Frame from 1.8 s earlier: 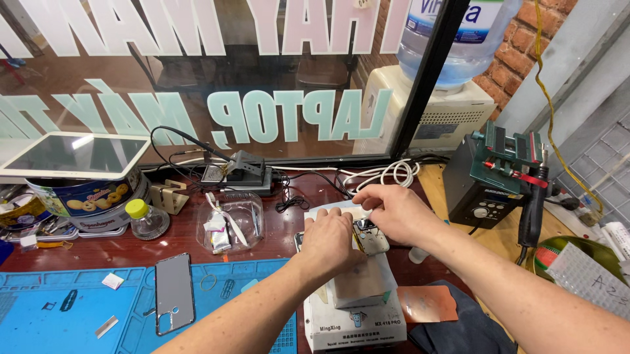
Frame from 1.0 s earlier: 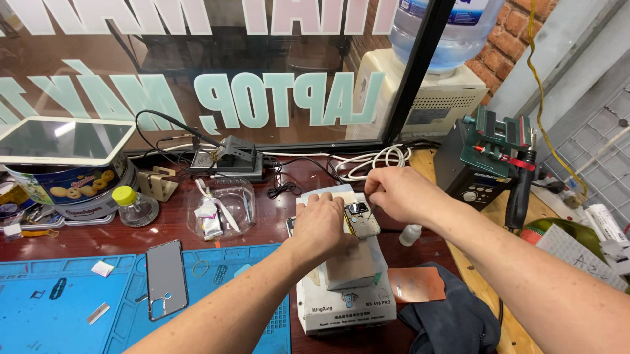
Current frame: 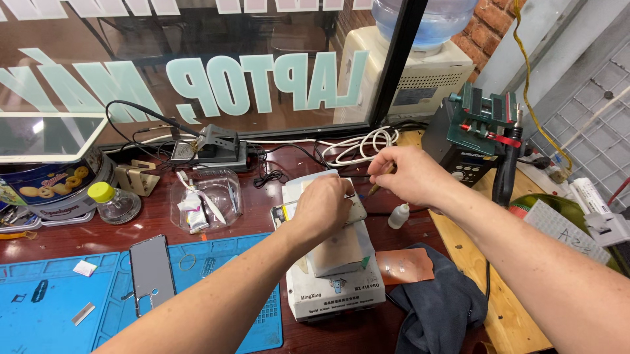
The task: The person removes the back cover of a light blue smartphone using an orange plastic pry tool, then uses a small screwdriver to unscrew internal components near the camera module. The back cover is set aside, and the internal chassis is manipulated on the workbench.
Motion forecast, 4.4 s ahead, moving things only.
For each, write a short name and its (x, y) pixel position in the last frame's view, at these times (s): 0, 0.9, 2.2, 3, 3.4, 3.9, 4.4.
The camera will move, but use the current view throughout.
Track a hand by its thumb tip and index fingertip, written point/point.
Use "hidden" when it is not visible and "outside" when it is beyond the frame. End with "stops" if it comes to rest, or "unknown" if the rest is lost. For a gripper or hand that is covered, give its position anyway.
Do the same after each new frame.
small brass-colored screwdriver: (377, 186) (372, 187) (359, 184) (372, 187) (374, 190) (371, 194) (370, 195)
left hand: (346, 203)/(351, 195) (337, 191)/(347, 188) (217, 237)/(217, 233) (293, 191)/(289, 181) (347, 226)/(327, 204) stops
right hand: (374, 179)/(373, 177) (369, 181)/(369, 177) (356, 178)/(354, 175) (371, 180)/(372, 173) (375, 183)/(375, 176) (371, 184)/(369, 178) (360, 184)/(365, 181)

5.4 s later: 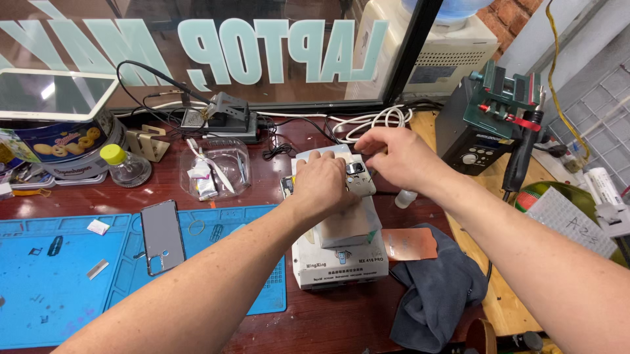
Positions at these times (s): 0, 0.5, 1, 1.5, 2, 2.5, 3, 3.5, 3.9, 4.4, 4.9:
small brass-colored screwdriver: (375, 171) (376, 168) (373, 170) (379, 157) (369, 154) (368, 165) (382, 164) (386, 174) (374, 180) hidden hidden
left hand: (354, 203)/(338, 178) (352, 201)/(337, 177) (352, 203)/(335, 178) (351, 202)/(335, 179) (341, 175)/(338, 176) (222, 215)/(220, 212) (219, 196)/(220, 195) (351, 197)/(338, 171) (347, 199)/(336, 175) stops
right hand: (368, 153)/(357, 150) (376, 161)/(372, 152) (377, 160)/(365, 156) (386, 156)/(368, 152) (371, 156)/(364, 141) (367, 165)/(362, 152) (384, 160)/(381, 150) (388, 166)/(386, 157) (370, 166)/(378, 166) (376, 164)/(373, 168) (372, 166)/(369, 164)

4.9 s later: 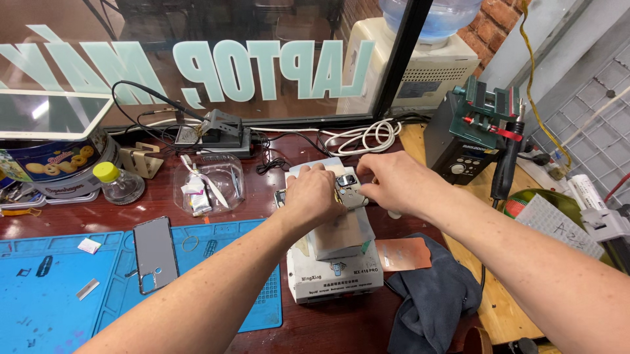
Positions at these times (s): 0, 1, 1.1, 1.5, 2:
small brass-colored screwdriver: hidden hidden (370, 192) (384, 177) (372, 168)
left hand: (341, 214)/(329, 191) (341, 215)/(330, 191) (343, 214)/(330, 191) (341, 214)/(330, 192) (344, 186)/(339, 183)
right hand: (367, 180)/(363, 178) (371, 182)/(354, 179) (371, 180)/(359, 178) (387, 167)/(378, 161) (387, 155)/(384, 147)

